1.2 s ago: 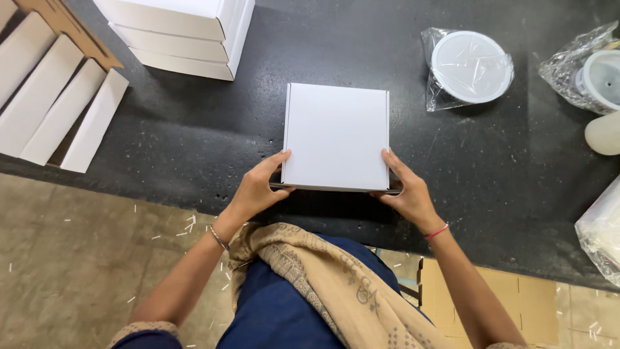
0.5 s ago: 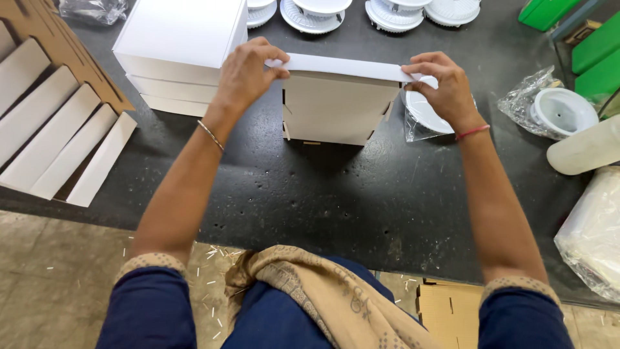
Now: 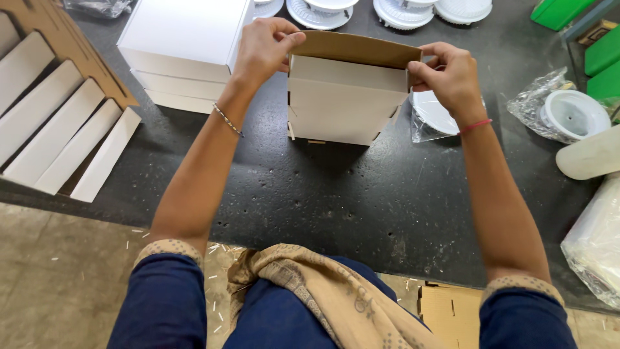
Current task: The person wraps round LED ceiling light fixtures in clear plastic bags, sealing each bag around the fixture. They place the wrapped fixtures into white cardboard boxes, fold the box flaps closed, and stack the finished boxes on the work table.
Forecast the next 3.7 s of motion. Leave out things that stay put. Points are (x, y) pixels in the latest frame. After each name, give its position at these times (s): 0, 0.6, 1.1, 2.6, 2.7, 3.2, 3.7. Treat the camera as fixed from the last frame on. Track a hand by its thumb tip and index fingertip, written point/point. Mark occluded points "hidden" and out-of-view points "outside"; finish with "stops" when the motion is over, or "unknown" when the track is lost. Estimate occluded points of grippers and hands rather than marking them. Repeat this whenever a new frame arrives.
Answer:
white cardboard box: (346, 92) (352, 91) (347, 96) (349, 117) (352, 145) (320, 93) outside
left hand: (302, 36)/(300, 34) (309, 45)/(302, 33) (298, 68)/(294, 70) (299, 120)/(292, 118) (297, 153)/(285, 145) (239, 186)/(224, 172) (147, 196)/(124, 186)
right hand: (413, 65)/(414, 53) (415, 69)/(423, 52) (407, 103)/(421, 98) (337, 173)/(318, 177) (384, 163)/(364, 161) (376, 113)/(362, 107) outside

